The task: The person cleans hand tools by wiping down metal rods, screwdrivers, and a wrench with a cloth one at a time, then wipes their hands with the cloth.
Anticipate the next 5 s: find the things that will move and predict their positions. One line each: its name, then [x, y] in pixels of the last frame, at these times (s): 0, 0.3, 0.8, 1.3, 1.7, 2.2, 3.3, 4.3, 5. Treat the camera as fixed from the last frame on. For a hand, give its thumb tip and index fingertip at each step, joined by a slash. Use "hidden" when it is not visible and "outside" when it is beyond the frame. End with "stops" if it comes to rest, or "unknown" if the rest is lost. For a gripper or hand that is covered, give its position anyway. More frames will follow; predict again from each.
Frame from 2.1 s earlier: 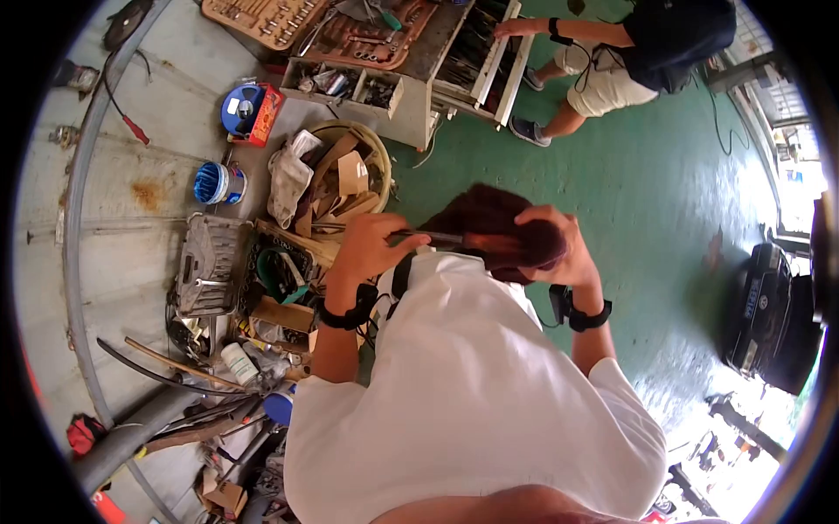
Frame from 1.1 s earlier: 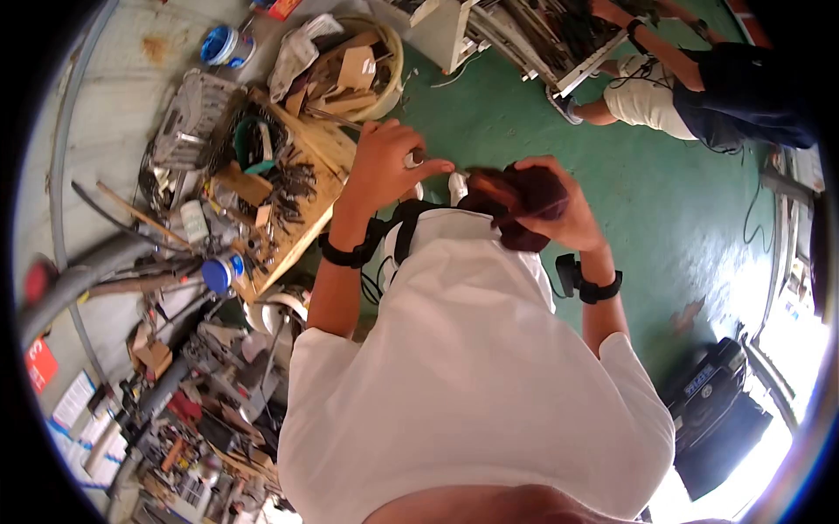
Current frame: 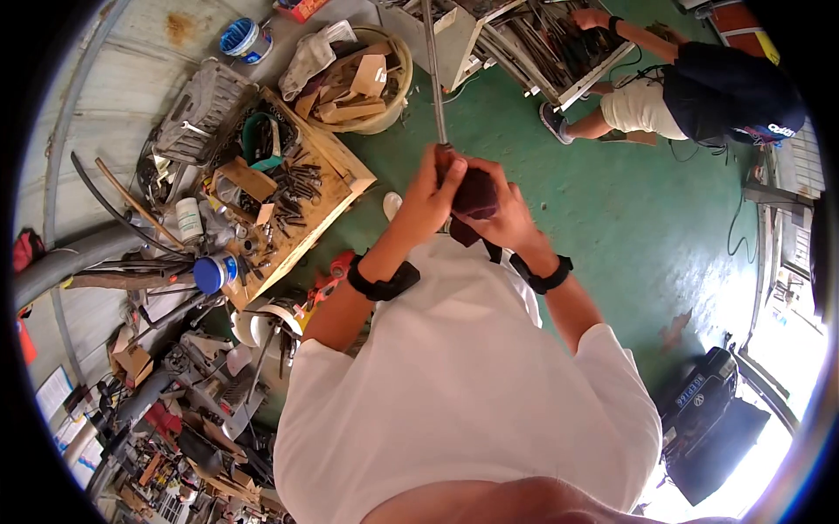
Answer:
long screwdriver with red handle: [437, 98] [429, 91] [445, 131] [435, 123] [438, 127] [451, 172] [435, 178] [483, 182] [467, 172]
dark maroon cloth: [475, 199] [457, 164] [462, 105] [447, 113] [393, 155] [521, 134] [467, 182] [462, 190] [506, 179]
left hand: [461, 162]/[456, 161] [406, 168]/[393, 167] [383, 200]/[368, 204] [370, 188]/[349, 175] [360, 183]/[349, 175] [366, 211]/[355, 205] [363, 204]/[350, 219] [421, 197]/[397, 207] [391, 203]/[378, 187]
right hand: [456, 215]/[467, 164] [468, 159]/[465, 123] [460, 97]/[474, 58] [435, 117]/[463, 96] [389, 150]/[404, 127] [547, 141]/[541, 108] [506, 166]/[489, 145] [508, 180]/[489, 148] [533, 165]/[521, 143]

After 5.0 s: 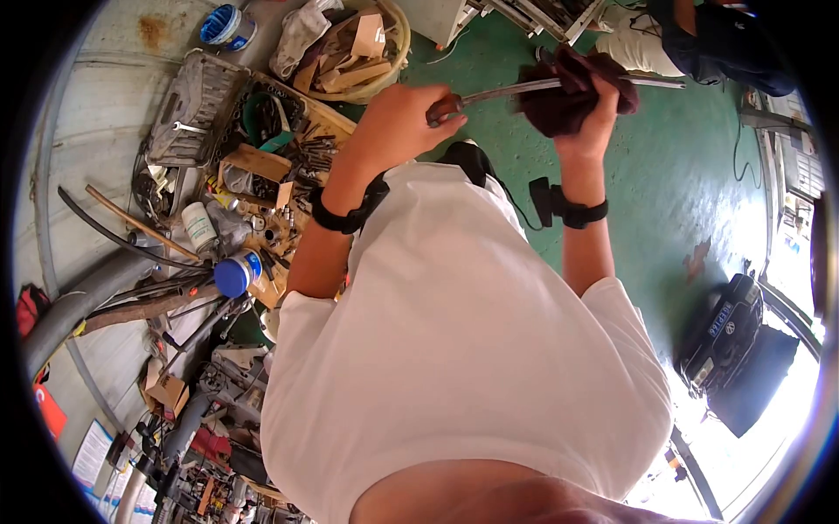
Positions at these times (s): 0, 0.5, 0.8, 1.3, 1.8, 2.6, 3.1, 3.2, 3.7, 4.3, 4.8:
long screwdriver with red handle: [540, 85] [553, 96] [520, 126] [388, 114] [483, 61] [520, 20] [554, 6] [549, 6] outside hidden hidden
dark maroon cloth: [574, 92] [579, 101] [618, 122] [651, 137] [474, 169] [542, 105] [581, 64] [572, 61] [557, 44] [548, 48] [397, 115]
left hand: [465, 125]/[443, 112] [458, 140]/[447, 123] [424, 169]/[410, 148] [347, 164]/[334, 166] [458, 118]/[468, 121] [516, 77]/[520, 88] [439, 107]/[443, 112] [434, 112]/[439, 116] [409, 141]/[414, 142] [354, 183]/[360, 183] [342, 152]/[322, 132]
right hand: [600, 76]/[582, 58] [603, 90]/[590, 77] [642, 137]/[636, 117] [656, 136]/[659, 118] [447, 166]/[453, 163] [542, 67]/[534, 77] [576, 33]/[567, 45] [567, 29]/[559, 39] [543, 14]/[551, 18] [550, 22]/[564, 27] [377, 82]/[387, 91]

